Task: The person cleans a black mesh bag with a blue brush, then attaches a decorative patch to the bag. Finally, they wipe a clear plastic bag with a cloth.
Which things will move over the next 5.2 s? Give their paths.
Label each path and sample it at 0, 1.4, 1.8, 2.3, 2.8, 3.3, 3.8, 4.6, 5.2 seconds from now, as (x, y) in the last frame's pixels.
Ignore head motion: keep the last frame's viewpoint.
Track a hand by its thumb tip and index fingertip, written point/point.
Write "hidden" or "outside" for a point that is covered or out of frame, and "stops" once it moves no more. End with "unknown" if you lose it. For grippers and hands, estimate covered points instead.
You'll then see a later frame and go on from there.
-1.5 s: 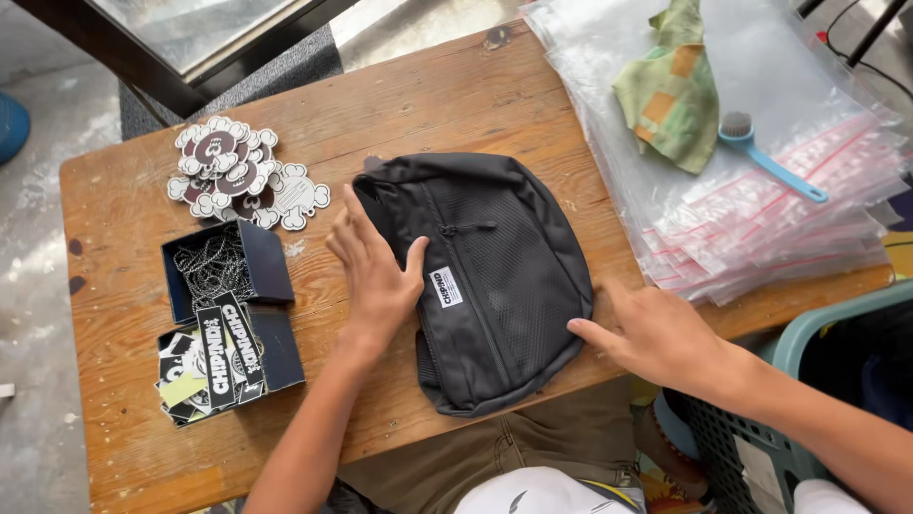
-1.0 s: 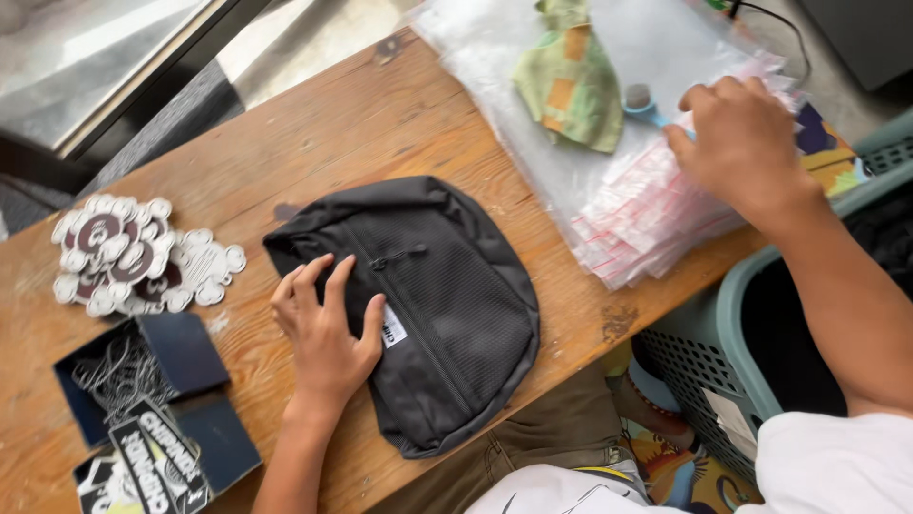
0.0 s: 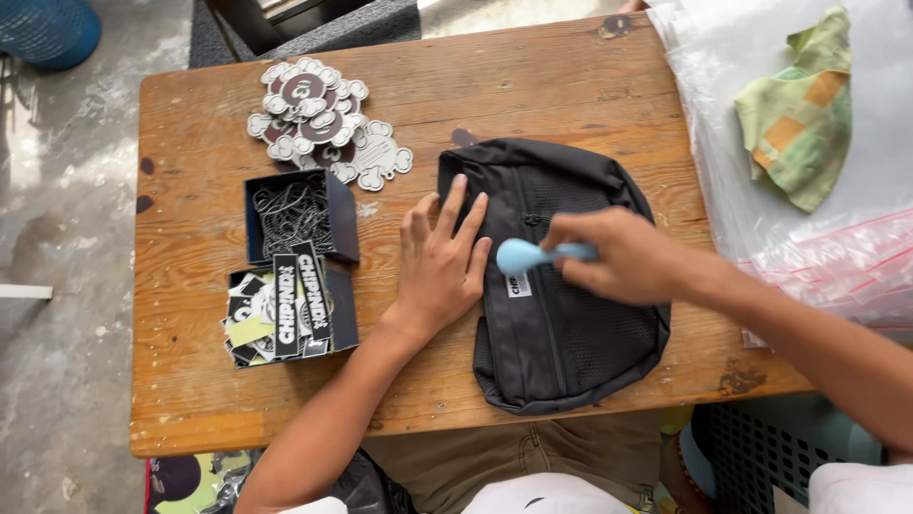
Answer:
blue brush: (549, 254) (578, 342) (658, 355) (718, 268) (647, 214) (654, 237) (693, 291) (654, 238) (689, 305)
left hand: (485, 239)/(485, 197) (499, 254)/(485, 199) (556, 362)/(556, 260) (557, 360)/(584, 310) (560, 359)/(584, 307) (559, 360)/(585, 308) stops
right hand: (564, 269)/(550, 252) (600, 354)/(580, 345) (678, 371)/(647, 365) (732, 286)/(716, 272) (609, 258)/(658, 222) (680, 238)/(651, 239) (688, 298)/(695, 288) (676, 235)/(652, 226) (688, 305)/(684, 303)

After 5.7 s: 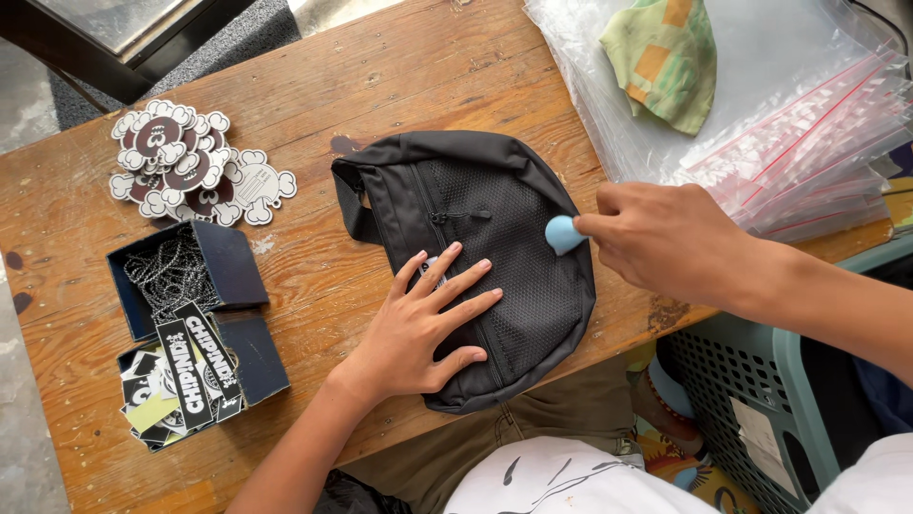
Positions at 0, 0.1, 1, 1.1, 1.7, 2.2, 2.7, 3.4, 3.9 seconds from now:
blue brush: (576, 231) (571, 208) (501, 162) (498, 156) (425, 114) (429, 140) (416, 161) (447, 267) (461, 170)
left hand: (487, 352)/(500, 293) (485, 352)/(500, 295) (483, 355)/(496, 290) (483, 355)/(496, 290) (481, 356)/(494, 291) (480, 356)/(493, 294) (474, 351)/(480, 286) (388, 259)/(381, 224) (438, 292)/(440, 249)
right hand: (603, 239)/(610, 238) (614, 218)/(595, 221) (528, 170)/(514, 172) (524, 156)/(514, 166) (438, 125)/(428, 121) (452, 145)/(452, 146) (435, 172)/(425, 160) (468, 277)/(443, 261) (486, 176)/(464, 170)

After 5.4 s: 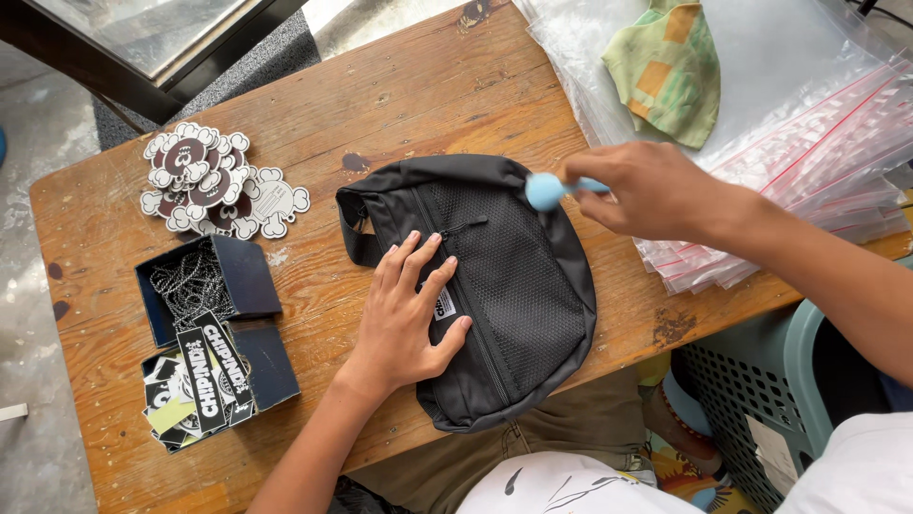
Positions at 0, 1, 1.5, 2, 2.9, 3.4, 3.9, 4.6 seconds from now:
black mesh bag: (485, 286) (485, 286) (485, 286) (485, 286) (485, 286) (485, 286) (485, 286) (459, 272)
blue brush: (569, 187) (607, 282) (535, 376) (467, 388) (417, 170) (436, 238) (550, 325) (642, 216)
left hand: (470, 321)/(455, 264) (469, 318)/(459, 263) (463, 315)/(453, 265) (412, 281)/(415, 243) (399, 283)/(401, 252) (395, 281)/(396, 255) (400, 277)/(398, 257) (318, 337)/(410, 291)
right hand: (581, 199)/(571, 191) (623, 292)/(613, 289) (551, 387)/(538, 376) (487, 388)/(469, 392) (430, 181)/(421, 165) (453, 253)/(443, 239) (605, 342)/(570, 322) (584, 212)/(616, 203)

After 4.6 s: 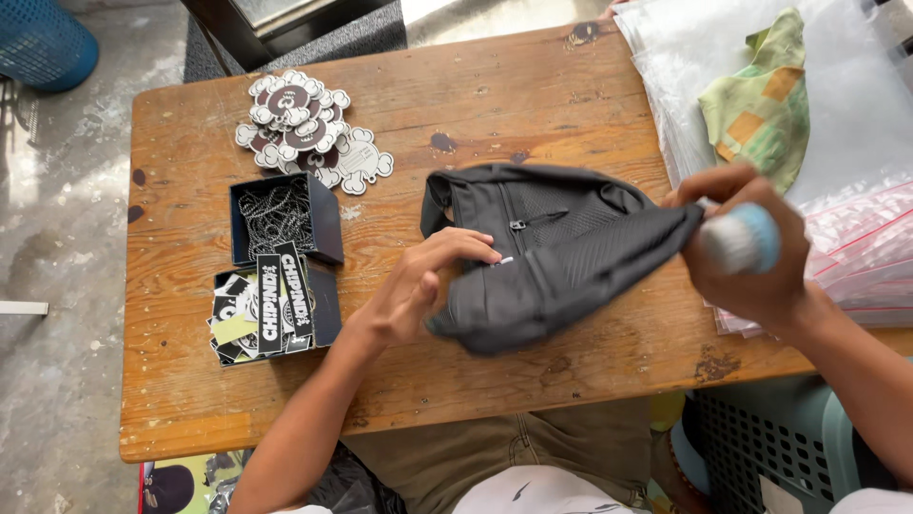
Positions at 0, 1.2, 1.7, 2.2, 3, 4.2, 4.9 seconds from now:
blue brush: (742, 240) (623, 217) (548, 249) (532, 331) (503, 125) (622, 206) (677, 282)
left hand: (425, 278)/(494, 266) (474, 255)/(460, 268) (478, 260)/(459, 267) (479, 258)/(462, 267) (478, 259)/(460, 263) (481, 267)/(514, 255) (512, 281)/(518, 258)
right hand: (682, 226)/(718, 223) (624, 239)/(641, 236) (559, 260)/(556, 238) (552, 344)/(531, 325) (518, 135)/(516, 125) (647, 219)/(635, 210) (692, 297)/(686, 283)

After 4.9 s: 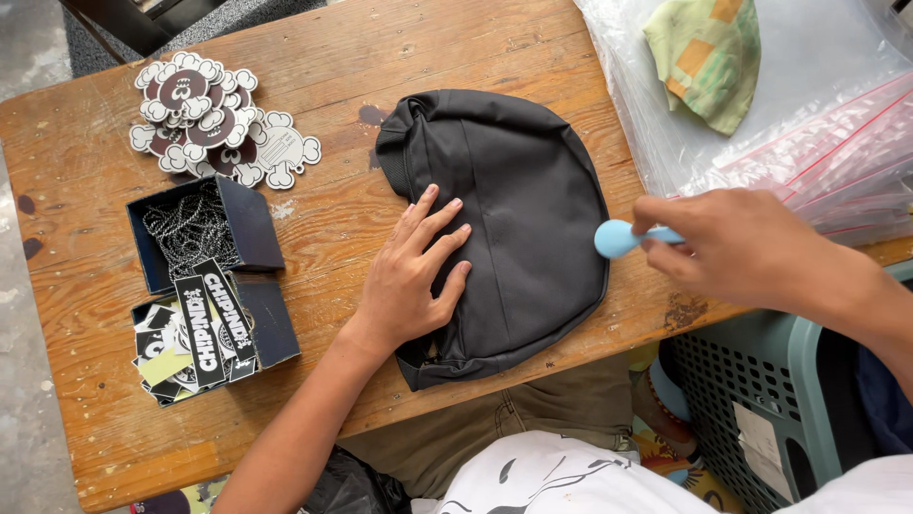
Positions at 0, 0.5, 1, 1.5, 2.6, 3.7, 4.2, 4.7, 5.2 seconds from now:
black mesh bag: (499, 236) (499, 236) (499, 236) (499, 236) (499, 236) (499, 236) (499, 236) (492, 216) (494, 219)
blue brush: (639, 236) (559, 349) (582, 190) (490, 109) (490, 134) (632, 205) (677, 254) (707, 274) (634, 249)
left hand: (467, 261)/(470, 234) (467, 263)/(474, 231) (467, 266)/(472, 232) (467, 271)/(469, 233) (427, 241)/(436, 198) (456, 250)/(445, 201) (476, 253)/(474, 213) (610, 276)/(584, 278) (555, 245)/(546, 274)
right hand: (655, 250)/(648, 235) (578, 353)/(538, 343) (596, 201)/(570, 177) (511, 117)/(498, 115) (502, 146)/(493, 127) (639, 223)/(644, 210) (685, 272)/(680, 254) (711, 292)/(705, 265) (645, 271)/(636, 250)

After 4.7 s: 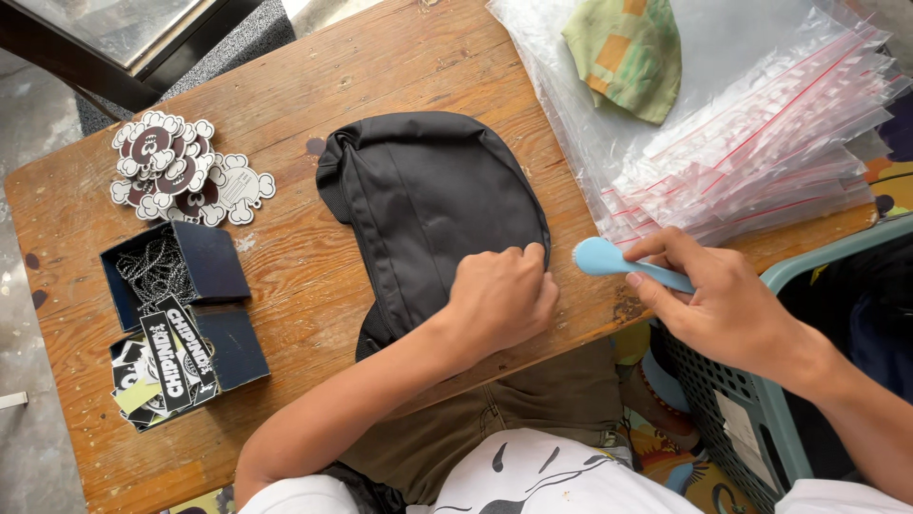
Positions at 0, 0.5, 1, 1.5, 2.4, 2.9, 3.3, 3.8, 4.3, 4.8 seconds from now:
black mesh bag: (439, 228) (425, 233) (422, 234) (428, 235) (429, 256) (432, 254) (409, 265) (419, 246) (432, 246) (432, 246)
blue brush: (632, 266) (542, 250) (521, 217) (542, 206) (504, 197) (379, 261) (371, 229) (456, 178) (638, 134) (658, 140)
left hand: (547, 276)/(524, 280) (471, 254)/(469, 281) (464, 254)/(468, 287) (466, 259)/(472, 289) (448, 278)/(445, 295) (272, 279)/(300, 295) (222, 310)/(263, 311) (370, 314)/(367, 288) (423, 308)/(430, 288) (351, 346)/(360, 337)
right hand: (637, 283)/(629, 257) (556, 271)/(544, 252) (506, 240)/(511, 252) (552, 226)/(552, 224) (497, 222)/(518, 197) (379, 268)/(413, 255) (367, 242)/(409, 234) (456, 193)/(482, 203) (654, 157)/(638, 140) (670, 121)/(657, 94)

